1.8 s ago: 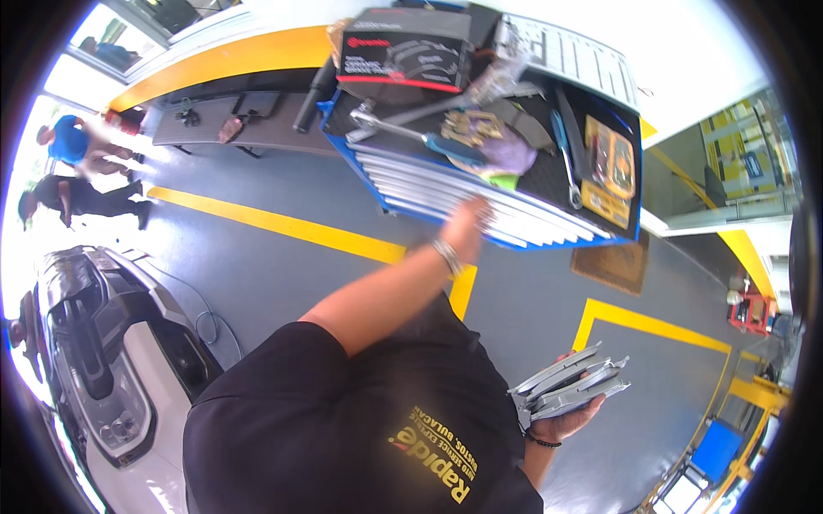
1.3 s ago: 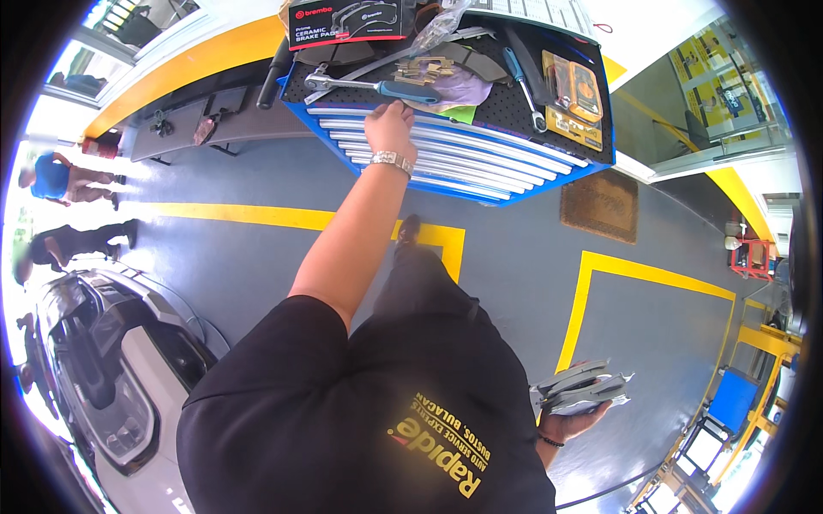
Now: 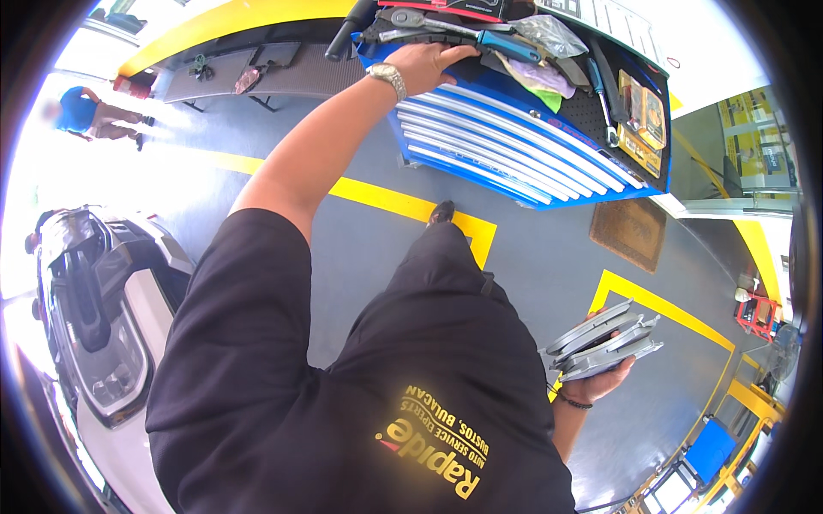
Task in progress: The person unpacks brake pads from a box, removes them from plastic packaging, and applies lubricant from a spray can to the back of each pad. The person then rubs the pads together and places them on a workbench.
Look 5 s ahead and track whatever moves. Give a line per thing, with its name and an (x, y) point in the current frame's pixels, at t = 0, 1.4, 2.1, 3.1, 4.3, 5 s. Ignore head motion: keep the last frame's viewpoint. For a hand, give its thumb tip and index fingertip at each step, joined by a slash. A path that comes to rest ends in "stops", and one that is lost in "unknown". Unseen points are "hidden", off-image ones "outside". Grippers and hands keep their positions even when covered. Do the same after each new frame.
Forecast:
stack of grey brake pads: (602, 342) (603, 360) (608, 383) (669, 456) (670, 490) (665, 508)
dark grey sandpaper sheet: hidden (439, 89) (547, 178) (672, 432) (679, 481) (672, 500)
left hand: (453, 78)/(473, 50) (423, 101)/(434, 93) (514, 205)/(521, 182) (676, 426)/(670, 426) (683, 475)/(685, 478) (673, 500)/(673, 498)
right hand: (632, 357)/(616, 331) (631, 376)/(621, 348) (627, 395)/(619, 372) (659, 472)/(670, 457) (664, 498)/(670, 491) outside/(665, 508)

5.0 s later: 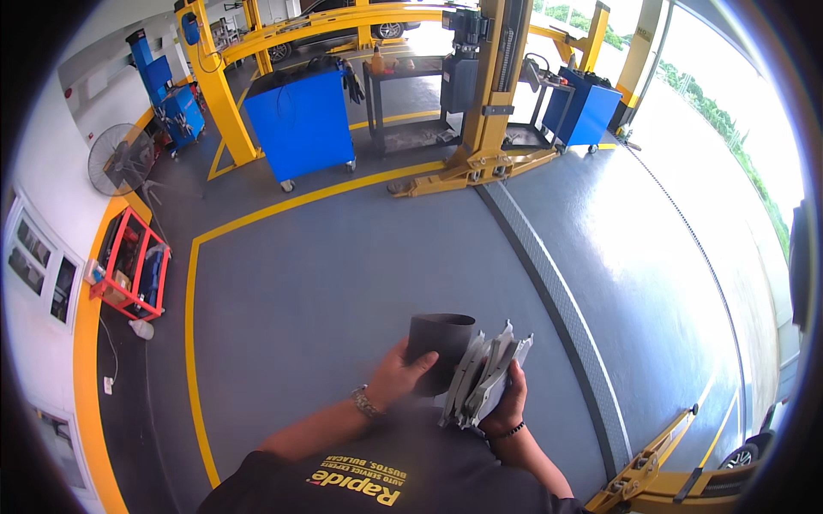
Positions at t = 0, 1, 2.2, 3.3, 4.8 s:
stack of grey brake pads: (485, 375) (438, 111) (391, 52) (376, 60) (382, 54)
dark grey sandpaper sheet: (440, 351) (361, 149) (347, 72) (391, 41) (407, 49)
left hand: (436, 357)/(434, 339) (364, 148)/(360, 150) (347, 72)/(348, 73) (393, 40)/(392, 41) (407, 49)/(405, 49)
right hand: (519, 362)/(485, 350) (448, 107)/(437, 113) (390, 58)/(391, 61) (377, 64)/(378, 63) (413, 43)/(414, 47)

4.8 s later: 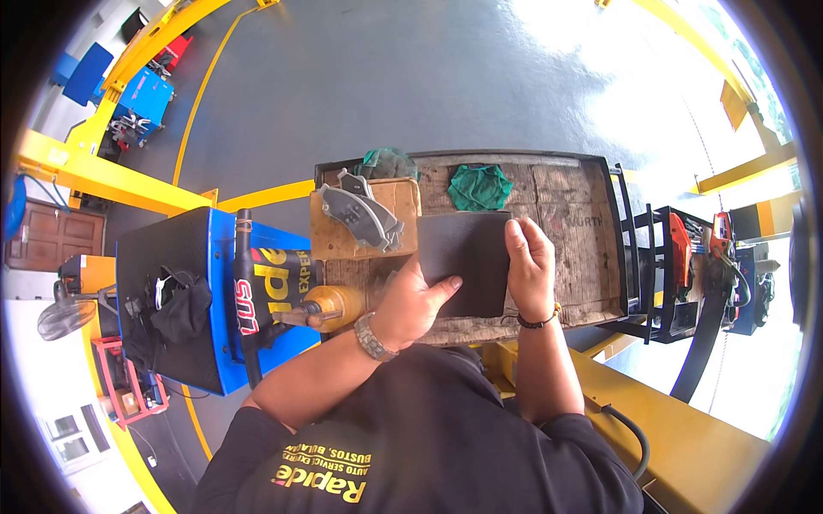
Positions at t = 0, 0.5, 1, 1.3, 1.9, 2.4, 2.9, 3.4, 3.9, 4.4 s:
dark grey sandpaper sheet: (464, 262) (464, 266) (457, 253) (463, 244) (472, 299) (467, 305) (459, 271) (500, 285) (476, 354) (475, 337)
left hand: (461, 280)/(460, 241) (459, 282)/(464, 243) (452, 267)/(452, 235) (453, 263)/(450, 236) (457, 272)/(452, 244) (448, 298)/(449, 290) (408, 271)/(410, 258) (479, 323)/(490, 285) (469, 331)/(451, 317) (466, 303)/(456, 299)
right hand: (509, 221)/(503, 243) (508, 214)/(503, 235) (499, 227)/(506, 254) (511, 225)/(506, 249) (477, 282)/(513, 283) (497, 309)/(514, 299) (534, 227)/(537, 216) (506, 272)/(518, 241) (483, 335)/(475, 325) (520, 287)/(494, 260)

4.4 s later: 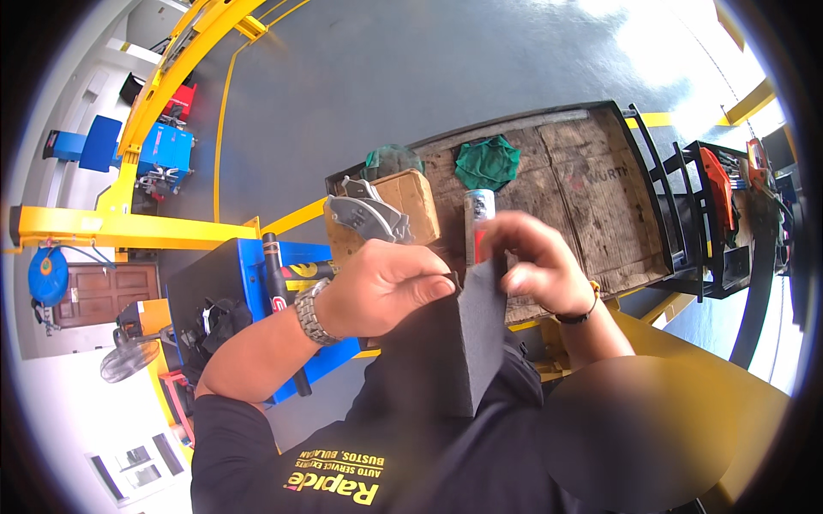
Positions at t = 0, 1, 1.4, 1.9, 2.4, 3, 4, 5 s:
dark grey sandpaper sheet: (465, 328) (656, 228) (564, 223) (640, 227) (631, 245) (578, 238) (438, 244) (437, 272)
small grey sandpaper piece: hidden (403, 222) (523, 177) stops
yellow spray bottle: (350, 309) (350, 309) (350, 309) (464, 266) (607, 125) (614, 114) stops
left hand: (445, 293)/(441, 289) (379, 147)/(369, 160) (505, 164)/(494, 154) (463, 280)/(461, 247) (614, 126)/(604, 100) (591, 178)/(599, 137) (414, 239)/(421, 235) (416, 267)/(415, 268)
right hand: (508, 266)/(482, 240) (692, 211)/(687, 196) (604, 205)/(601, 207) (677, 233)/(675, 226) (665, 266)/(668, 258) (615, 232)/(611, 232) (444, 230)/(443, 227) (445, 240)/(468, 250)

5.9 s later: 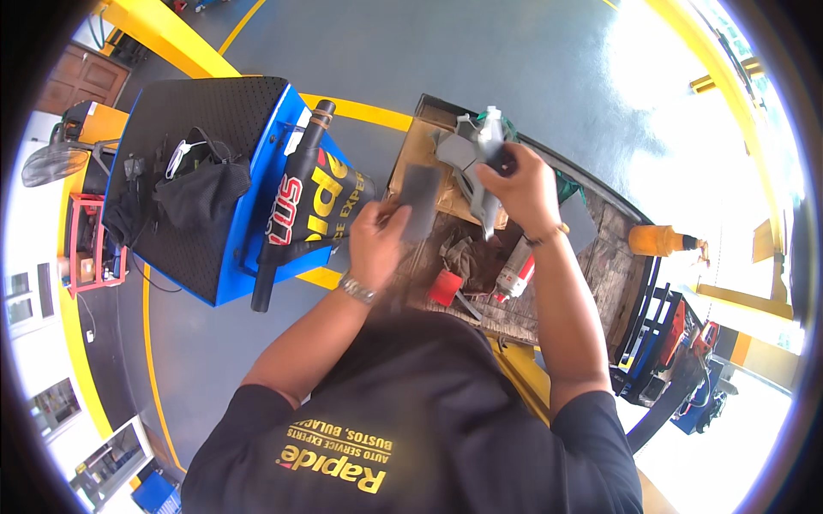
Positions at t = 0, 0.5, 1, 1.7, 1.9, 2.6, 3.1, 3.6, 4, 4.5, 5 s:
grey brake pad: (489, 170) (454, 229) (425, 215) (550, 223) (553, 224) (554, 253) (574, 263) (585, 250) (587, 252) (595, 262) (592, 258)
grey brake pad: hidden (469, 164) (481, 158) (565, 247) (570, 248) (565, 269) (593, 262) (607, 240) (611, 248) (621, 256) (614, 273)
dark grey sandpaper sheet: (418, 202) (452, 238) (426, 220) (555, 222) (556, 219) (560, 244) (573, 270) (585, 261) (584, 265) (590, 277) (586, 270)
left hand: (410, 214)/(402, 208) (451, 212)/(471, 208) (399, 185)/(448, 187) (545, 211)/(574, 231) (552, 209)/(576, 232) (563, 220)/(585, 236) (583, 226)/(608, 246) (592, 214)/(620, 233) (597, 220)/(623, 235) (605, 223)/(629, 237) (600, 220)/(627, 241)
right hand: (479, 171)/(500, 153) (512, 181)/(520, 191) (481, 186)/(504, 169) (547, 263)/(577, 238) (546, 264)/(579, 233) (562, 257)/(586, 233) (593, 235)/(618, 223) (611, 207)/(631, 204) (616, 216)/(642, 210) (626, 224)/(652, 214) (604, 252)/(643, 230)

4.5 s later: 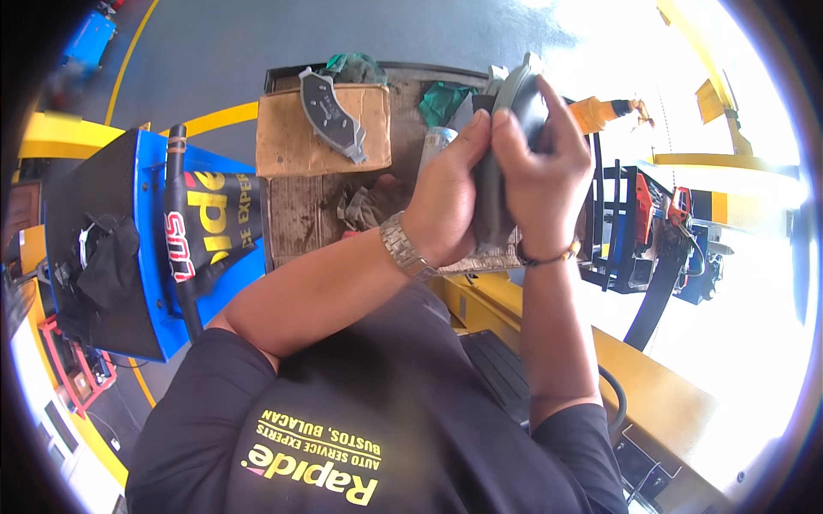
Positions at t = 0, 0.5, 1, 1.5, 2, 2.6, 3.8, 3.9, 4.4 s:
grey brake pad: (489, 157) (480, 153) (488, 126) (452, 128) (439, 130) (459, 133) (470, 144) (467, 142) (474, 138)
grey brake pad: (514, 135) (506, 158) (499, 186) (460, 207) (443, 181) (476, 147) (501, 92) (491, 97) (506, 97)
dark grey sandpaper sheet: (490, 177) (478, 171) (492, 126) (455, 121) (440, 120) (459, 142) (476, 156) stops
left hand: (476, 105)/(525, 113) (466, 103)/(522, 117) (462, 102)/(512, 112) (433, 104)/(485, 113) (415, 96)/(475, 110) (435, 86)/(491, 90) (454, 88)/(501, 96) (453, 89)/(499, 97) (454, 83)/(509, 96)
right hand: (511, 96)/(549, 76) (490, 140)/(539, 96) (482, 191)/(541, 120) (450, 223)/(486, 147) (436, 193)/(467, 125) (488, 66)/(494, 58) (488, 83)/(514, 63) (480, 96)/(511, 68) (482, 105)/(516, 71)

